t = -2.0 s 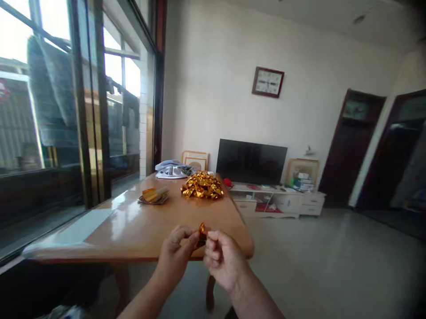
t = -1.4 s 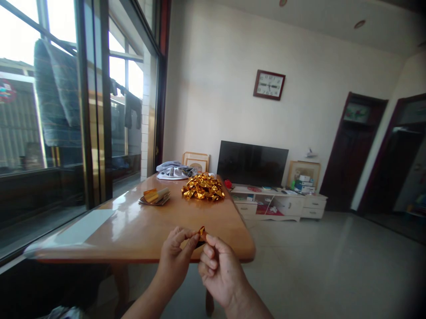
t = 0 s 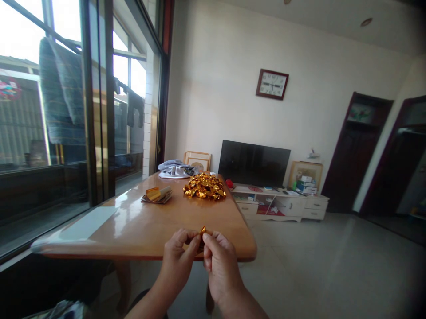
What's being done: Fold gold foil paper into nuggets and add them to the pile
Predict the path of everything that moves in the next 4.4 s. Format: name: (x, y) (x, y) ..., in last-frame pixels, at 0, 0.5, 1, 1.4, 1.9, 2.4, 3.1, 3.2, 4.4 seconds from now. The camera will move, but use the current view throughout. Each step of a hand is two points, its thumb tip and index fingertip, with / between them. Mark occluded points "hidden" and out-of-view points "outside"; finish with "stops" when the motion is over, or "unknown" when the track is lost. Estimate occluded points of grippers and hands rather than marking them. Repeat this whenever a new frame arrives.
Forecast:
gold foil paper: (202, 237) (203, 240) (202, 243) (201, 251) (201, 247) (202, 248) (205, 254) (206, 254) (204, 249)
left hand: (200, 237)/(201, 243) (202, 239)/(202, 245) (201, 236)/(200, 243) (203, 238)/(203, 243) (205, 234)/(204, 241) (205, 238)/(203, 245) (205, 239)/(202, 251) stops
right hand: (207, 234)/(206, 245) (209, 234)/(212, 250) (211, 234)/(210, 235) (205, 237)/(204, 243) (211, 238)/(208, 241) stops

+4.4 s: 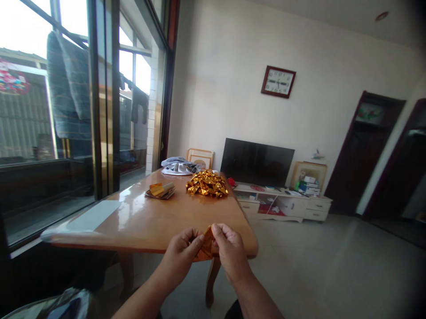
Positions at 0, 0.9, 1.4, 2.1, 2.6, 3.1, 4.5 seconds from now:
gold foil paper: (207, 245) (212, 240) (211, 241) (203, 241) (198, 243) (187, 250) (193, 235)
left hand: (208, 236)/(203, 247) (206, 237)/(203, 247) (205, 236)/(201, 247) (195, 238)/(192, 250) (187, 238)/(181, 251) (184, 242)/(177, 252) (190, 235)/(189, 237)
right hand: (216, 225)/(210, 236) (224, 223)/(222, 236) (224, 225)/(224, 237) (218, 224)/(217, 238) (216, 224)/(212, 238) (190, 244)/(189, 244) (197, 234)/(195, 239)

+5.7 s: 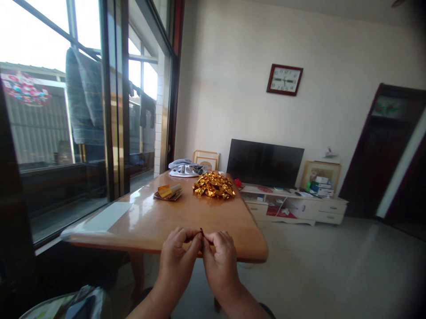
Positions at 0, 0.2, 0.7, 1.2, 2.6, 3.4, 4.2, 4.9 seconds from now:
gold foil paper: (201, 237) (200, 239) (200, 250) (199, 257) (199, 249) (198, 249) (204, 240) (204, 239)
right hand: (206, 240)/(204, 246) (205, 240)/(204, 247) (205, 240)/(202, 246) (200, 244)/(200, 251) (210, 238)/(213, 248) (214, 235)/(213, 238) (211, 233)/(209, 236) (211, 234)/(209, 238)

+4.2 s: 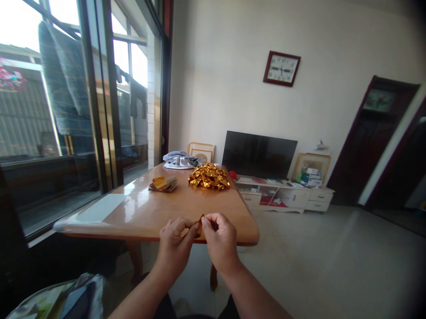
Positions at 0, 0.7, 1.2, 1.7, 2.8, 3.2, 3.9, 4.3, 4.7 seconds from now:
gold foil paper: (199, 226) (199, 225) (199, 229) (196, 236) (198, 241) (199, 241) (206, 233) (202, 235) (201, 235)
left hand: (198, 226)/(198, 230) (198, 227)/(199, 230) (199, 228)/(199, 232) (198, 226)/(197, 235) (202, 231)/(200, 239) (203, 233)/(202, 240) (197, 234)/(201, 227) (194, 235)/(199, 230) (192, 235)/(198, 234)
right hand: (206, 220)/(204, 223) (206, 221)/(204, 225) (205, 220)/(206, 224) (209, 220)/(207, 223) (204, 226)/(205, 229) (206, 225)/(207, 231) (219, 220)/(220, 225) (214, 225)/(215, 225) (213, 228)/(213, 230)

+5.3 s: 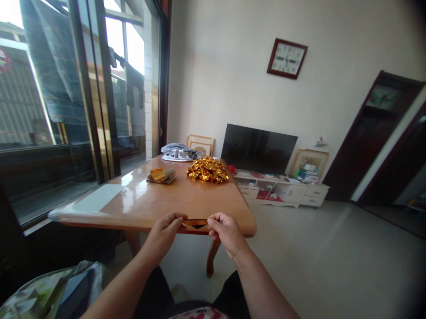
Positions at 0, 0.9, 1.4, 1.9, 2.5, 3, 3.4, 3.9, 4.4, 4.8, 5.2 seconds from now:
gold foil paper: (196, 224) (196, 224) (197, 218) (196, 218) (195, 219) (194, 216) stops
left hand: (187, 217)/(189, 219) (188, 221)/(187, 220) (191, 218)/(188, 218) (189, 215)/(185, 218) (189, 219)/(187, 222) (189, 220)/(188, 223) (189, 220)/(187, 220) (189, 218)/(187, 210) (191, 220)/(188, 211) stops
right hand: (209, 219)/(209, 223) (209, 219)/(209, 222) (207, 218)/(208, 218) (201, 221)/(204, 219) (206, 220)/(204, 220) (204, 221)/(204, 220) (207, 220)/(205, 219) (206, 220)/(207, 210) (205, 220)/(202, 212) stops

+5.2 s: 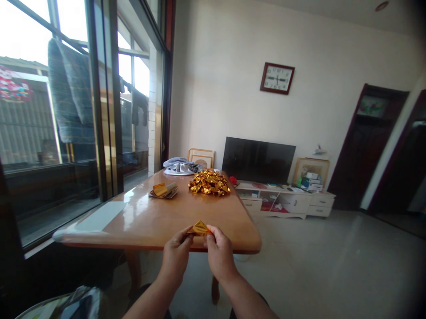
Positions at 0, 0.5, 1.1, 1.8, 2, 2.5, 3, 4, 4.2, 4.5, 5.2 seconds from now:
left hand: (195, 236)/(195, 227) (193, 236)/(195, 227) (191, 237)/(194, 227) (191, 237)/(192, 226) (192, 235)/(194, 225) (192, 235)/(195, 229) (192, 236)/(196, 230) (192, 231)/(196, 234) (191, 230)/(195, 233) (188, 228)/(191, 235) (195, 233)/(198, 225)
right hand: (210, 236)/(206, 226) (209, 234)/(205, 226) (208, 234)/(203, 226) (207, 236)/(203, 228) (208, 233)/(204, 227) (211, 233)/(204, 233) (207, 237)/(200, 238) (213, 235)/(213, 244) (213, 236)/(212, 243) (211, 232)/(209, 243) (211, 236)/(210, 238)

